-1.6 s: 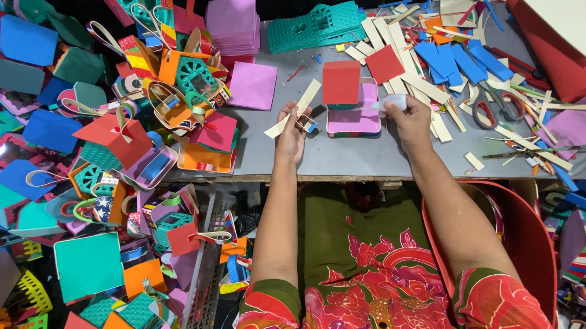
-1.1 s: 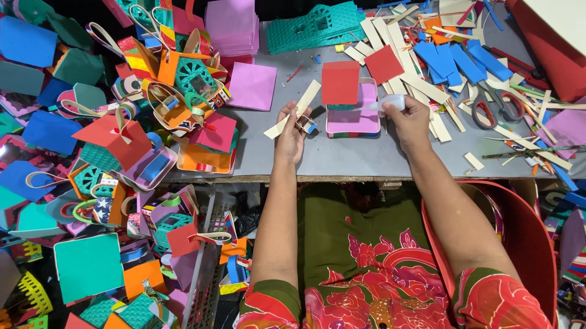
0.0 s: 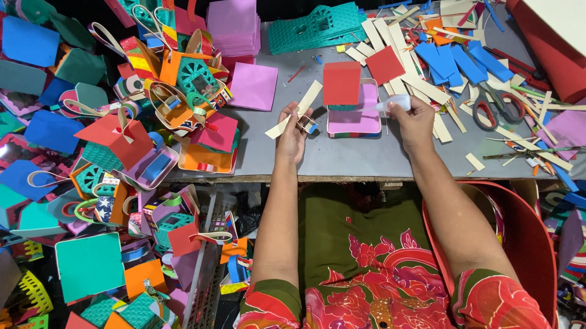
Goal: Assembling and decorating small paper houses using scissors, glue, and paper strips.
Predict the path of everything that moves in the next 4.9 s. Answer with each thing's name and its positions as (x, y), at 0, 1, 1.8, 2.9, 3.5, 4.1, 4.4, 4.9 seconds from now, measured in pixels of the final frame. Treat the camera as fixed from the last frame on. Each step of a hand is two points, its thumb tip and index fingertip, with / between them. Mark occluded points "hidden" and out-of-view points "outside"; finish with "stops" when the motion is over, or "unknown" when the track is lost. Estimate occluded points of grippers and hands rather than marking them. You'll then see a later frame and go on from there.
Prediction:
small white glue bottle: (397, 103) (399, 103) (416, 90) (392, 97) stops
cream and multicolored strip with small blue ornament: (295, 110) (295, 110) (289, 111) (295, 119) (315, 133) (367, 96) (369, 112) (367, 119)
left hand: (294, 111)/(294, 103) (294, 111)/(294, 104) (290, 110)/(288, 105) (305, 120)/(288, 109) (326, 129)/(319, 105) (328, 140)/(323, 120) (333, 145)/(330, 134) (337, 121)/(336, 118)
right hand: (389, 104)/(391, 99) (391, 103)/(394, 97) (412, 95)/(427, 92) (365, 127)/(366, 123) (341, 124)/(338, 124) (363, 105)/(362, 93) (349, 114)/(356, 103) (352, 115)/(355, 109)

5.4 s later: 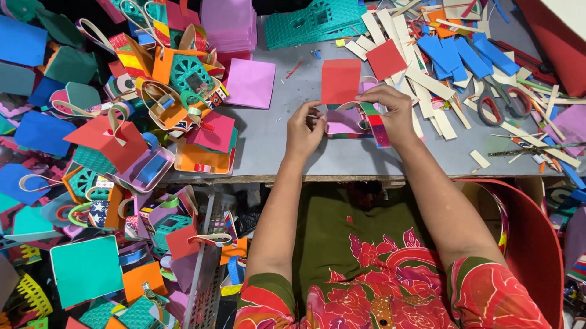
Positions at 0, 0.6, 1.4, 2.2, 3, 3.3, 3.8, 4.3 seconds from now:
cream and multicolored strip with small blue ornament: (368, 112) (363, 122) (360, 122) (358, 125) (353, 128) (352, 128) stops
left hand: (323, 118)/(322, 103) (328, 121)/(328, 113) (329, 123)/(331, 114) (329, 118)/(331, 112) (333, 114)/(329, 115) (333, 115)/(329, 112) (334, 111)/(316, 88) (334, 111)/(320, 90)
right hand: (353, 105)/(356, 97) (363, 106)/(356, 105) (362, 106)/(354, 107) (359, 108)/(351, 110) (356, 110)/(347, 112) (356, 110)/(347, 112) (355, 110)/(348, 108) (352, 109)/(350, 107)

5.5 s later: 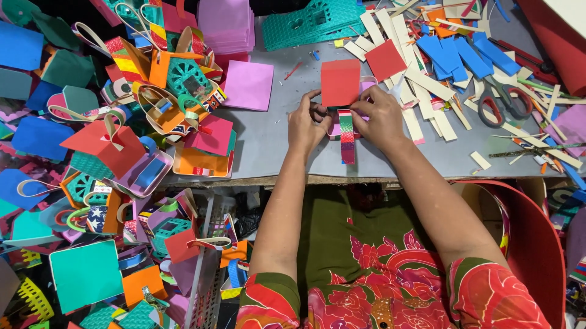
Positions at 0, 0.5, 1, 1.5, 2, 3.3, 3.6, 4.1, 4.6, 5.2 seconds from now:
red-roofed paper house on pink base: (344, 98) (344, 98) (344, 98) (343, 94) (345, 93) (354, 89) stops
small white glue bottle: (395, 93) (395, 93) (395, 93) (395, 93) (395, 93) (396, 95) (390, 104) (392, 108) (378, 106) (366, 104)
cream and multicolored strip with small blue ornament: (346, 130) (344, 130) (342, 130) (320, 120) (322, 119) (306, 82) (306, 80) (312, 72) (317, 75) (317, 76)
left hand: (327, 120)/(319, 93) (328, 119)/(319, 93) (329, 124)/(320, 96) (313, 110)/(308, 93) (318, 122)/(317, 109) (321, 119)/(310, 95) (296, 108)/(262, 90) (292, 102)/(294, 83) (314, 109)/(306, 82) (313, 110)/(304, 84)
right hand: (350, 110)/(352, 108) (349, 111)/(351, 109) (349, 110)/(351, 110) (355, 117)/(358, 114) (384, 103)/(404, 82) (388, 97)/(390, 89) (383, 110)/(388, 93) (385, 116)/(389, 99) (371, 110)/(379, 98) (359, 106)/(367, 97)

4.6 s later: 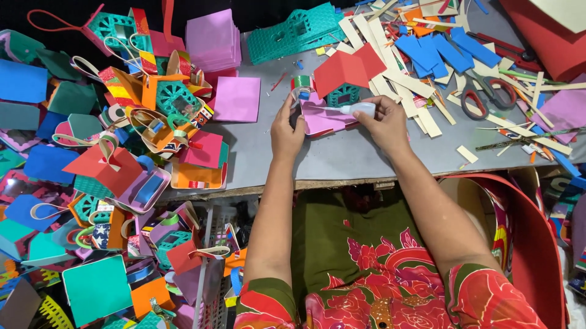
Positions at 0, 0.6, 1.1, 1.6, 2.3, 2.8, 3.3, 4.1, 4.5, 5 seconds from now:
small white glue bottle: (361, 110) (349, 109) (344, 109) (344, 110) (342, 111) (345, 112) (344, 112) (342, 111) (344, 114) (349, 112)
right hand: (355, 115)/(361, 102) (343, 112)/(350, 102) (337, 111)/(344, 102) (336, 111)/(344, 103) (336, 112)/(343, 102) (338, 114)/(344, 105) (338, 114)/(344, 106) (335, 112)/(342, 105) (338, 115)/(344, 108) (343, 115)/(348, 107)

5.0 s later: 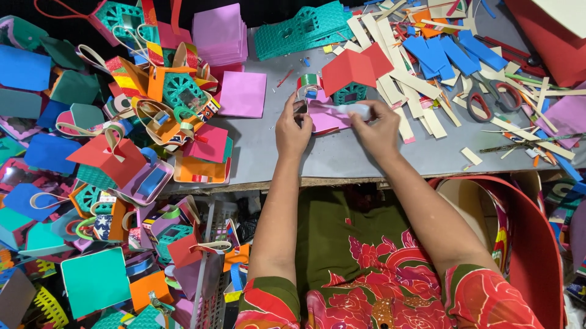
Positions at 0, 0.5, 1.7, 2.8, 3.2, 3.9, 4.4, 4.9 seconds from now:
red-roofed paper house on pink base: (344, 91) (344, 92) (336, 91) (335, 99) (340, 98) (338, 88) stops
small white glue bottle: (357, 111) (398, 112) (376, 84) stops
cream and multicolored strip with small blue ornament: (309, 82) (307, 83) (304, 92) (304, 98) (307, 97) (306, 87) stops
left hand: (306, 116)/(296, 93) (304, 118)/(294, 95) (308, 123)/(296, 101) (300, 114)/(298, 100) (307, 106)/(303, 103) (302, 102)/(299, 98) stops
right hand: (351, 113)/(357, 106) (396, 115)/(408, 111) (373, 94)/(384, 71) (313, 91)/(302, 95) (311, 91)/(303, 94) (366, 119)/(362, 116) (366, 123)/(362, 120) (367, 123)/(363, 121)

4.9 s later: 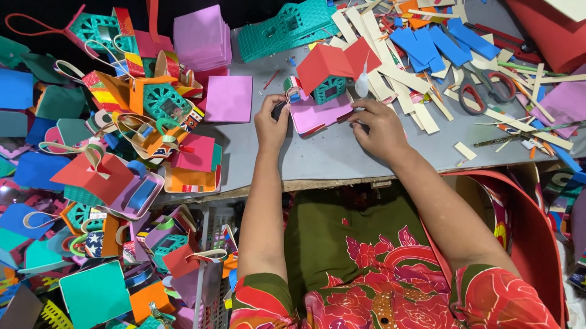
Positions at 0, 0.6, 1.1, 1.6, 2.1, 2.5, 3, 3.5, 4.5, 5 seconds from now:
red-roofed paper house on pink base: (323, 89) (323, 88) (322, 88) (322, 88) (324, 89) (324, 89) (324, 91) (321, 98) (317, 107) (316, 111)
cream and multicolored strip with small blue ornament: (291, 88) (291, 87) (291, 86) (290, 86) (290, 87) (290, 87) (292, 90) (289, 101) (288, 116) (289, 122)
left hand: (288, 104)/(285, 100) (288, 103)/(286, 100) (287, 104)/(285, 100) (288, 103)/(285, 99) (289, 104)/(282, 95) (289, 107)/(284, 98) (287, 108)/(282, 91) (276, 106)/(282, 95) (283, 119)/(275, 106) (269, 118)/(278, 108)

